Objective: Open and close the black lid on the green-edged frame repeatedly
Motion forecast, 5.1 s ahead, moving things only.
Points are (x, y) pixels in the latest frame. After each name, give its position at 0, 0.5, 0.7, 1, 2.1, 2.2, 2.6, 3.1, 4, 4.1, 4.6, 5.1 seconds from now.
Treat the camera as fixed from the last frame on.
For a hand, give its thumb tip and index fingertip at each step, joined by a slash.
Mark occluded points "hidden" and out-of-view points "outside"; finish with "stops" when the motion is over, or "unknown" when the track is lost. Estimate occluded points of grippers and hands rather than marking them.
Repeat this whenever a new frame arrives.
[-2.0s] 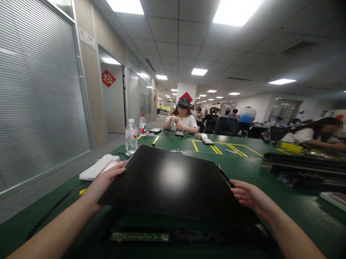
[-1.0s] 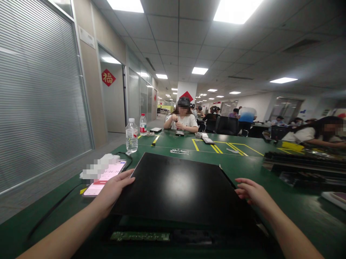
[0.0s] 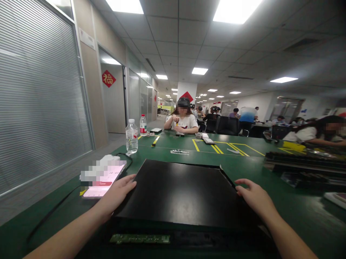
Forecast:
left hand: (141, 182)/(143, 173) (142, 181)/(142, 172) (142, 181)/(142, 172) (141, 183)/(143, 174) (139, 185)/(141, 177) (139, 185)/(142, 177) (138, 185)/(141, 176) (136, 186)/(138, 177) (138, 196)/(136, 185) (137, 197)/(136, 185) (135, 200)/(136, 186) (135, 201)/(136, 186)

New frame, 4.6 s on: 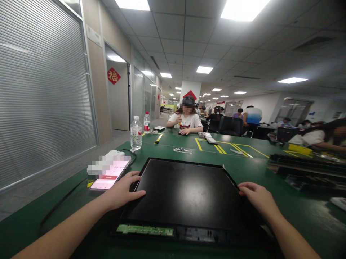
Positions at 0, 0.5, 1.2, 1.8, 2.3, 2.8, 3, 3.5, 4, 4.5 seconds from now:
left hand: (144, 192)/(143, 179) (144, 193)/(143, 180) (146, 218)/(160, 193) (141, 186)/(150, 180) (134, 187)/(148, 185) (135, 188)/(147, 186) (136, 186)/(149, 181) (134, 186)/(144, 175) (139, 178)/(144, 165) (140, 177)/(141, 167)

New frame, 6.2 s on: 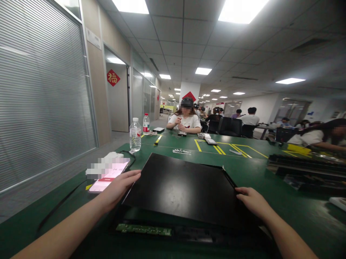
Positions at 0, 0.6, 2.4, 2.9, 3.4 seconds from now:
flat black rectangular lid panel: (184, 186) (185, 183) (225, 167) (247, 172) (273, 178)
left hand: (142, 175)/(147, 170) (142, 176)/(146, 163) (143, 185)/(147, 174) (144, 200)/(149, 184) (145, 201)/(149, 186)
right hand: (239, 195)/(233, 190) (239, 192)/(235, 187) (263, 177)/(265, 177) unknown

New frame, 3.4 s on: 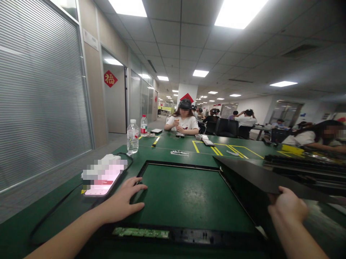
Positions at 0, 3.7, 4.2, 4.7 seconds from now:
flat black rectangular lid panel: (268, 178) (219, 167) (188, 178) (180, 179)
left hand: (143, 204)/(147, 188) (137, 180)/(137, 167) (134, 174)/(139, 166) (135, 170)/(138, 161)
right hand: (276, 186)/(287, 192) (255, 182)/(257, 179) (241, 183)/(232, 176) unknown

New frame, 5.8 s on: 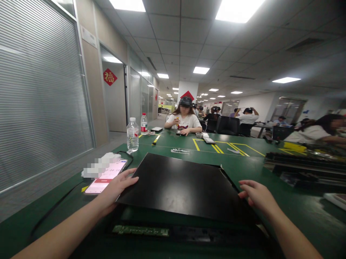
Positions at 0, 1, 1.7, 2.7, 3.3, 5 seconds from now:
left hand: (143, 177)/(141, 169) (143, 181)/(143, 170) (144, 183)/(143, 172) (144, 181)/(142, 173) (140, 184)/(140, 174) (137, 186)/(139, 184)
right hand: (241, 186)/(239, 183) (240, 188)/(238, 186) (238, 189)/(235, 188) stops

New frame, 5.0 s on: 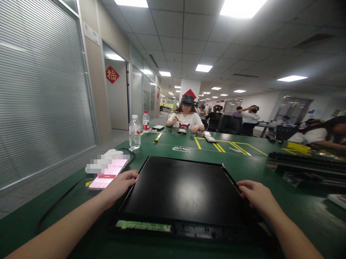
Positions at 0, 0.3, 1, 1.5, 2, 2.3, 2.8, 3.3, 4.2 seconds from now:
left hand: (140, 180)/(141, 179) (142, 180)/(142, 175) (140, 184)/(144, 179) (132, 183)/(140, 181) stops

